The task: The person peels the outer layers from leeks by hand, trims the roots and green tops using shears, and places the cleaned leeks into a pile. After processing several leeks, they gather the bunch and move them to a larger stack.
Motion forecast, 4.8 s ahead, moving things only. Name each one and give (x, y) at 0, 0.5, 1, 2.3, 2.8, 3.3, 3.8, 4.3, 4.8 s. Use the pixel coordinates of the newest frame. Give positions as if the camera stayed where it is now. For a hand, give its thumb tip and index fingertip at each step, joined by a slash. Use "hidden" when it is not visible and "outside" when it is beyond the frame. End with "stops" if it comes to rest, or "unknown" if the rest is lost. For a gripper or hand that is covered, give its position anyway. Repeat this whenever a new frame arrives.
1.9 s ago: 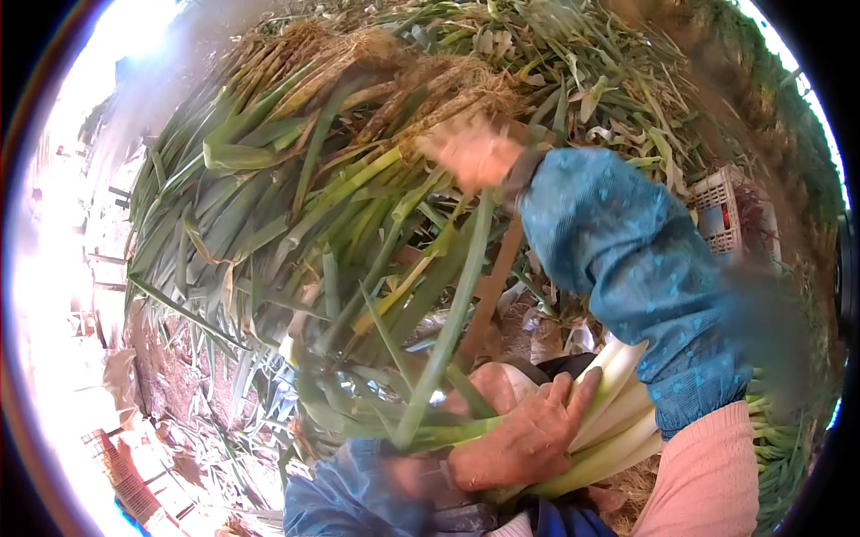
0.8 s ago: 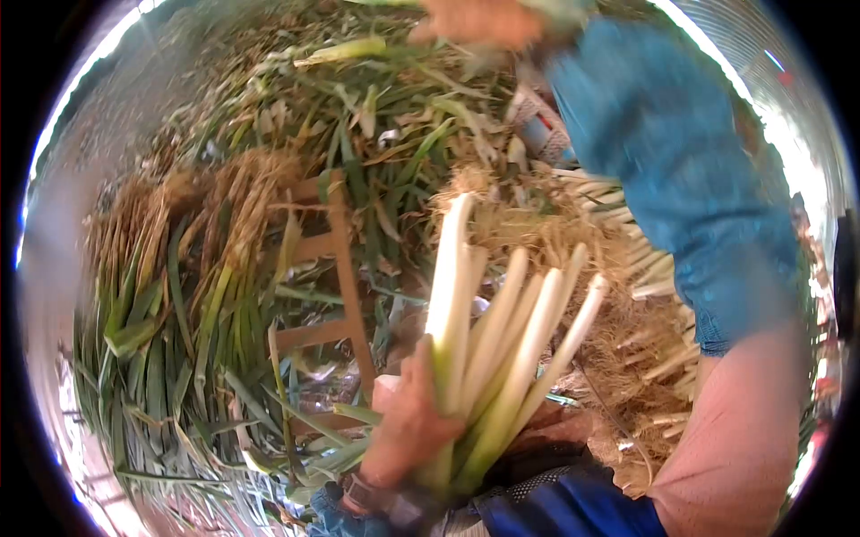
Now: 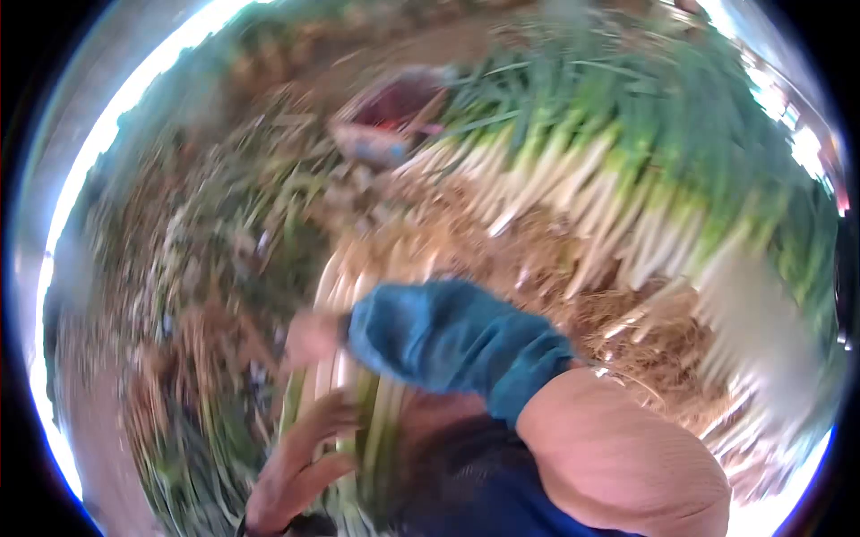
bunch of peeled leeks: (344, 409) (329, 432) (317, 463) (332, 499) (267, 437) outside (688, 170) (666, 154) hidden
left hand: (362, 466)/(345, 393) (362, 444)/(392, 415) (313, 486)/(325, 460) (308, 475)/(315, 455) (416, 353)/(421, 338) (548, 267)/(542, 256) (627, 261)/(623, 256) (509, 251)/(501, 236) (335, 397)/(328, 387)
right hand: (293, 370)/(299, 360) (299, 360)/(316, 341) (343, 416)/(344, 400) (347, 465)/(317, 447) (358, 391)/(321, 350) (705, 378)/(660, 222) (682, 181)/(695, 194) (663, 180)/(680, 190) (521, 234)/(529, 207)

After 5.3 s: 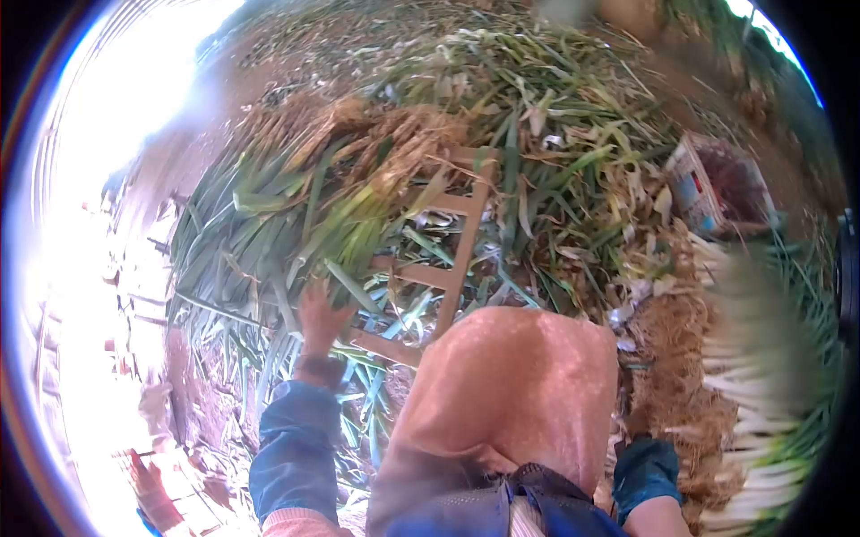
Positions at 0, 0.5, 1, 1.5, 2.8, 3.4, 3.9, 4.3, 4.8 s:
air peeling gun with hose: hidden hidden (657, 309) (339, 353) (370, 272) (403, 259) (423, 227) (430, 217) (450, 201)
leek with roots: hidden hidden hidden hidden (334, 213) (359, 226) (373, 232) (381, 245) (405, 237)
left hand: (352, 307)/(319, 277) (327, 327)/(285, 307) (322, 322)/(299, 301) (323, 332)/(333, 326) (337, 243)/(325, 239) (374, 264)/(368, 262) (381, 289)/(378, 288) (391, 317)/(386, 314) (400, 275)/(392, 273)
right hand: (629, 407)/(643, 402) (621, 395)/(630, 396) (657, 327)/(655, 325) (358, 386)/(355, 364) (378, 308)/(396, 285) (410, 294)/(427, 274) (425, 253)/(442, 242) (428, 241)/(443, 229) (451, 230)/(470, 218)

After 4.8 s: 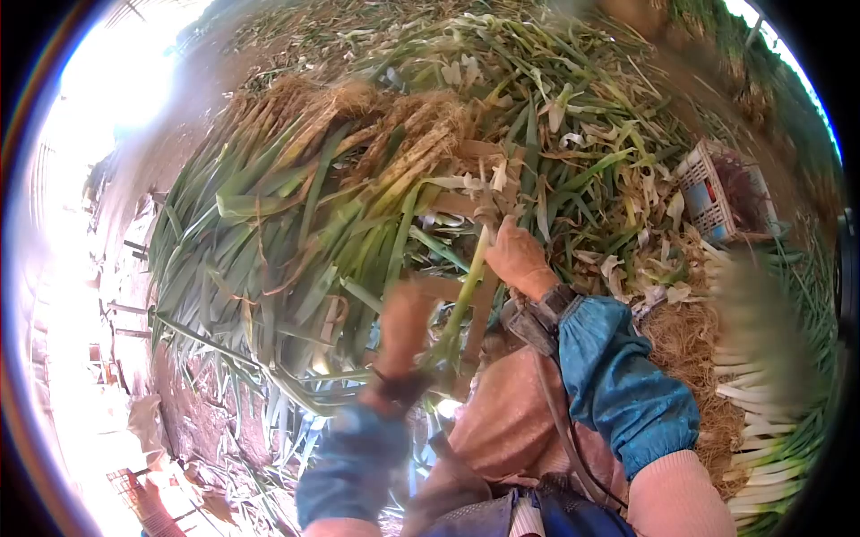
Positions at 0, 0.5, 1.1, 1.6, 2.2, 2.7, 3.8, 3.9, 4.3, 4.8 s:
air peeling gun with hose: (489, 211) (405, 292) (438, 290) (432, 295) (439, 299) (453, 273) (444, 255) (457, 245) (462, 251) (438, 289)
leek with roots: hidden hidden hidden hidden hidden (425, 244) (434, 289) (436, 286) (458, 243) (458, 243)
long loose leek leaf: hidden hidden hidden (374, 268) (419, 168) hidden hidden hidden hidden hidden
left hand: (431, 297)/(419, 295) (379, 277)/(353, 267) (386, 269)/(391, 257) (377, 264)/(387, 259) (412, 131)/(423, 119) (409, 275)/(397, 271) (439, 347)/(427, 339) (441, 347)/(431, 340) (406, 255)/(401, 247) (411, 257)/(403, 260)
right hand: (491, 245)/(510, 231) (428, 331)/(438, 304) (458, 336)/(471, 307) (453, 340)/(463, 308) (459, 342)/(474, 311) (462, 309)/(478, 285) (459, 283)/(472, 270) (463, 275)/(478, 261) (468, 289)/(484, 268) (456, 329)/(470, 306)

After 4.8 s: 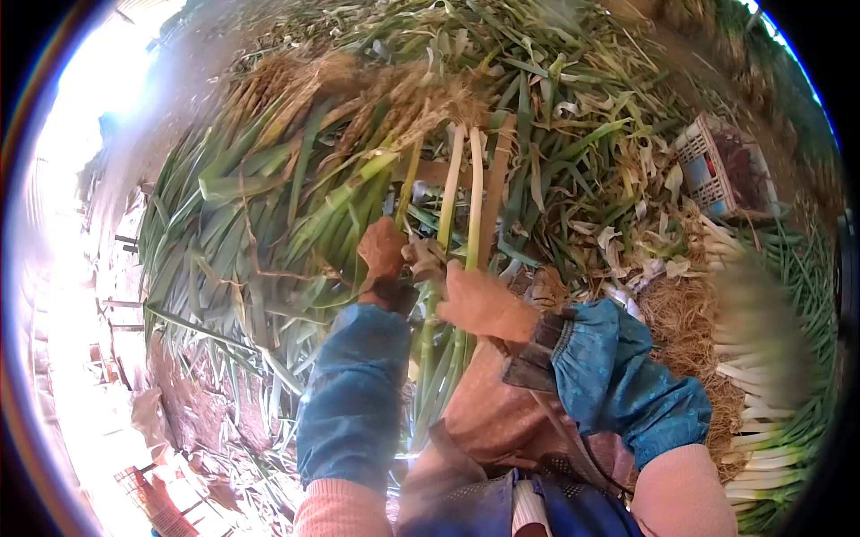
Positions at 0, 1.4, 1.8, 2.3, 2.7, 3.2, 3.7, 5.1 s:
air peeling gun with hose: (426, 262) (435, 224) (424, 218) (407, 233) (419, 255) (446, 221) (427, 225) (408, 243)
thin leek with roots: (400, 215) (420, 256) (424, 247) (425, 207) (425, 207) (425, 207) (425, 207) hidden
thick leek with roots: (344, 195) (344, 195) (344, 195) (346, 196) (392, 211) (391, 230) (399, 250) (432, 203)
left hand: (399, 230)/(391, 233) (424, 314)/(414, 309) (417, 297)/(412, 293) (339, 224)/(328, 224) (391, 242)/(375, 247) (391, 265)/(375, 270) (406, 320)/(389, 321) (360, 245)/(355, 233)
right hand: (446, 303)/(460, 279) (445, 260)/(461, 246) (440, 252)/(457, 237) (424, 279)/(441, 253) (435, 304)/(453, 274) (449, 260)/(470, 239) (438, 262)/(456, 246) (430, 298)/(432, 267)

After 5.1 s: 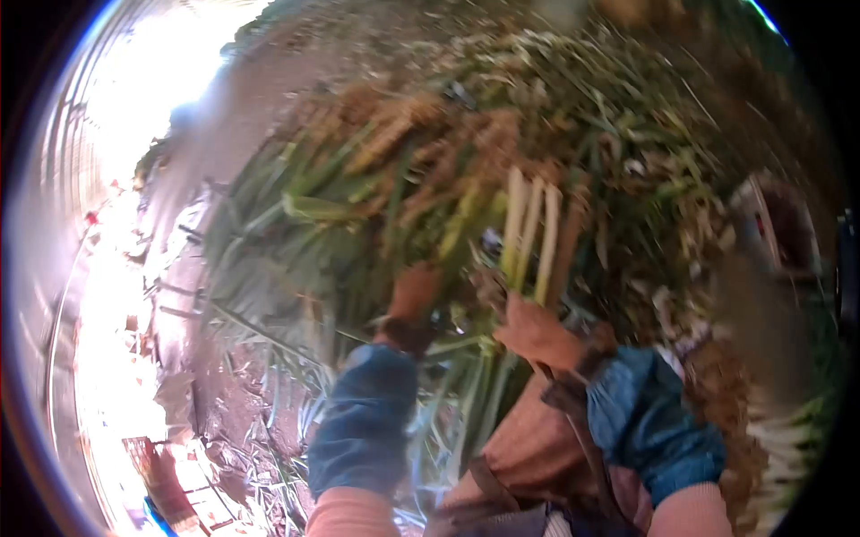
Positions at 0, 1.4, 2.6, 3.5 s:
air peeling gun with hose: (489, 289) (491, 249) (491, 269) (501, 291)
leek with roots: (451, 239) (480, 258) (483, 236) (483, 236)
leek with roots: hidden hidden (446, 221) (459, 280)
left hand: (439, 283)/(435, 272) (483, 345)/(473, 312) (457, 249)/(452, 244) (457, 322)/(445, 312)
right hand: (503, 342)/(508, 314) (503, 278)/(514, 270) (507, 306)/(517, 287) (514, 328)/(526, 306)

